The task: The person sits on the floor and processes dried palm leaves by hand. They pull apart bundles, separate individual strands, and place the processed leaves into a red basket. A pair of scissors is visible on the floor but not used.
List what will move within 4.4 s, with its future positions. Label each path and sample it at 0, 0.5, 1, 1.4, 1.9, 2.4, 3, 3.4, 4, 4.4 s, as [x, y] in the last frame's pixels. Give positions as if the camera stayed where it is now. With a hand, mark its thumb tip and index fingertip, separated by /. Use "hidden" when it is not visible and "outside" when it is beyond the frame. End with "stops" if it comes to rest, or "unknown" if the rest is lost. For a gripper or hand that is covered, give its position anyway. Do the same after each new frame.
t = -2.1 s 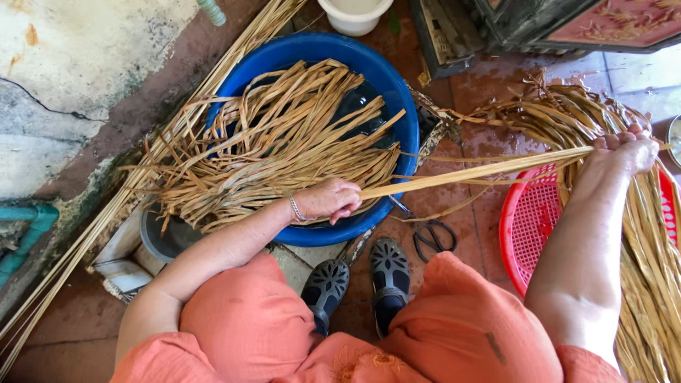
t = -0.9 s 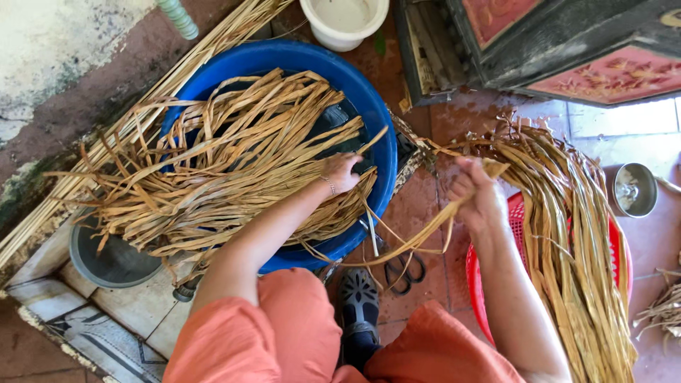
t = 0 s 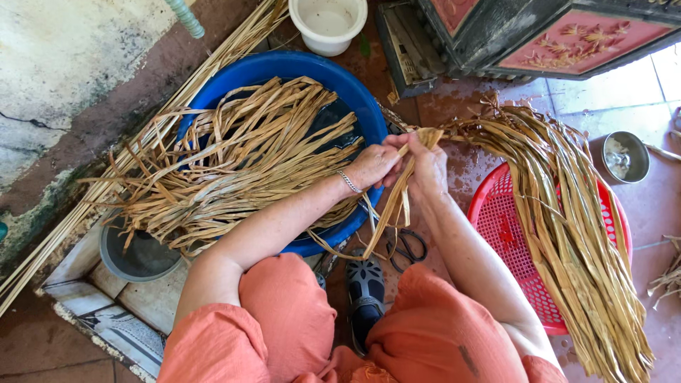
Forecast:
thick bundle of dried leaf strips: [398, 191] [403, 180] [423, 180] [432, 181] [448, 179] [439, 188] [396, 182] [390, 187] [398, 170] [417, 169]
left hand: [399, 157]/[395, 173] [382, 175]/[376, 193] [362, 196]/[356, 211] [340, 205]/[333, 218] [293, 211]/[298, 212] [308, 179]/[311, 177] [350, 171]/[354, 159] [384, 143]/[385, 152] [390, 153]/[387, 173] [388, 178]/[383, 194]
right hand: [417, 131]/[401, 138] [465, 114]/[454, 118] [518, 130]/[519, 129] [550, 139]/[546, 135] [503, 117]/[491, 126] [457, 121]/[460, 125] [402, 123]/[397, 123] [391, 130]/[382, 129] [435, 117]/[423, 125] [494, 119]/[486, 119]

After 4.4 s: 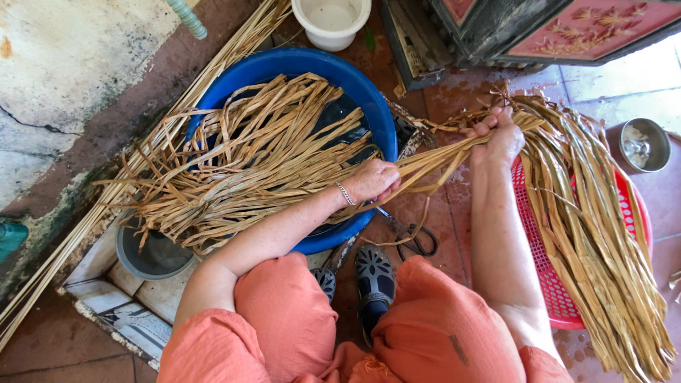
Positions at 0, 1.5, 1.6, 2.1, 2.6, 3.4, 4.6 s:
thick bundle of dried leaf strips: [426, 163] [456, 167] [454, 168] [438, 177] [428, 174] [393, 187] [444, 175]
left hand: [396, 172]/[392, 189] [299, 202]/[299, 204] [304, 191]/[307, 188] [320, 190]/[320, 183] [334, 143]/[340, 149] [394, 145]/[391, 163] [348, 196]/[341, 211]
right hand: [506, 109]/[497, 109] [536, 87]/[514, 98] [521, 89]/[505, 96] [480, 108]/[470, 114] [443, 104]/[439, 107] [409, 123]/[396, 128] [580, 129]/[576, 123]

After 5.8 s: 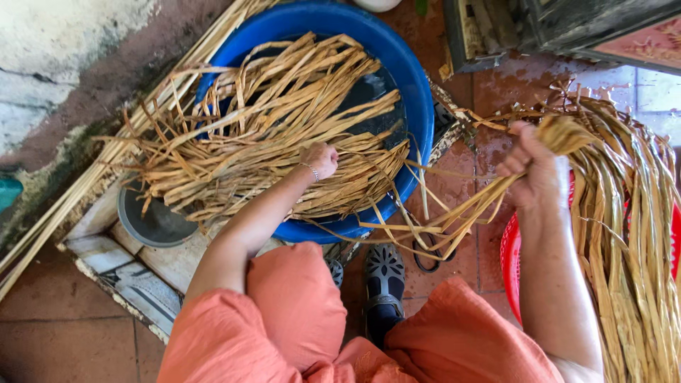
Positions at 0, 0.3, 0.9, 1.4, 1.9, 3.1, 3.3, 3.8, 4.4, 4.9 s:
thick bundle of dried leaf strips: [484, 197] [470, 196] [433, 182] [418, 192] [431, 168] [482, 166] [494, 164] [483, 95] [425, 59] [333, 117]
left hand: [333, 160]/[337, 159] [320, 119]/[315, 116] [382, 181]/[387, 174] [425, 151]/[425, 160] [420, 167]/[412, 187] [370, 196]/[359, 209] [347, 193]/[340, 203] [447, 198]/[454, 65] [318, 117]/[305, 118] [312, 144]/[320, 128]
right hand: [529, 126]/[518, 131] [515, 124]/[501, 133] [485, 124]/[473, 116] [440, 142]/[425, 137] [482, 130]/[469, 135] [670, 147]/[666, 133] outside outside/[626, 20] outside [375, 107]/[360, 92]

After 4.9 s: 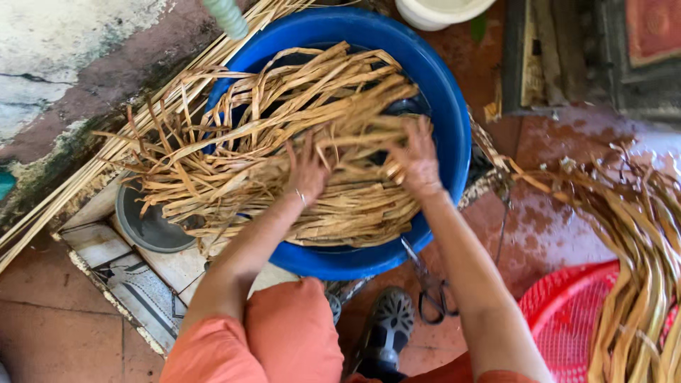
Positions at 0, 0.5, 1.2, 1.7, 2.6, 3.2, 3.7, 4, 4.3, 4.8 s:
thick bundle of dried leaf strips: [351, 138] [341, 174] [420, 145] [497, 222] [565, 374] [573, 369] hidden hidden hidden hidden
black-handled scissors: [430, 287] [430, 287] [430, 287] [430, 287] [430, 287] [430, 287] [430, 287] [430, 287] [434, 289] [461, 267]
left hand: [322, 175]/[334, 157] [324, 186]/[325, 173] [316, 184]/[304, 175] [359, 222]/[363, 189] [395, 287]/[414, 271] [343, 264]/[354, 242] [348, 246]/[352, 232] [335, 256]/[344, 220] [339, 227]/[340, 224] [341, 245]/[360, 223]
right hand: [398, 155]/[383, 140] [380, 163]/[370, 149] [575, 134]/[563, 144] outside outside outside unknown

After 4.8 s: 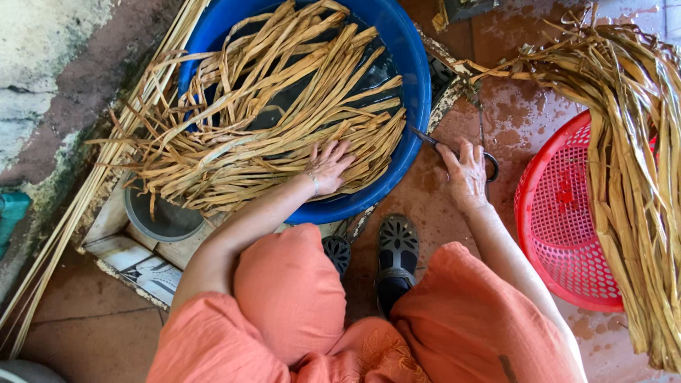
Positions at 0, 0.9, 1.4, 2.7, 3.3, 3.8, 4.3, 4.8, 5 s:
thin bunch of dried leaf strips: hidden [409, 110] [381, 152] [451, 147] [475, 163] [486, 87] [443, 95] [435, 96] [440, 105]
left hand: [342, 178]/[354, 152] [378, 127]/[384, 123] [436, 73]/[427, 107] [392, 163]/[384, 179] [363, 188]/[350, 202] [311, 129]/[320, 106] [338, 149]/[344, 135] [420, 113]/[414, 89] [433, 114]/[429, 89]
right hand: [439, 171]/[438, 145] [458, 87]/[444, 76] [464, 53]/[433, 51] [646, 73]/[636, 67] outside [679, 54]/[660, 31] [567, 52]/[548, 35] [444, 85]/[433, 73] [450, 88]/[441, 75]

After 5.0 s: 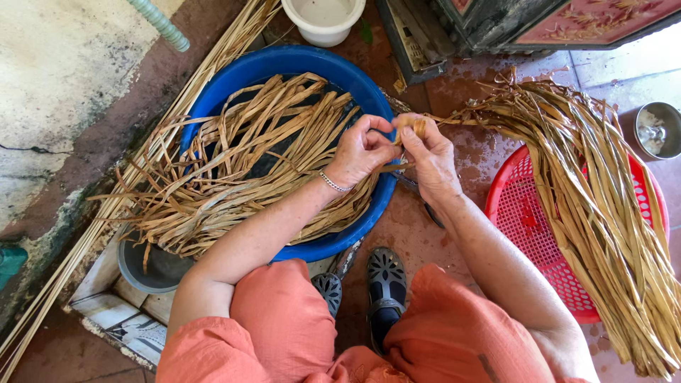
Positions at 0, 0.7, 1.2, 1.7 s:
thin bunch of dried leaf strips: [402, 144] [426, 160] [442, 165] [457, 167]
left hand: [398, 151]/[392, 133] [402, 171]/[397, 189] [385, 191]/[377, 205] [366, 201]/[357, 211]
right hand: [407, 130]/[400, 121] [481, 101]/[476, 106] [565, 107]/[560, 102] [624, 112]/[620, 101]

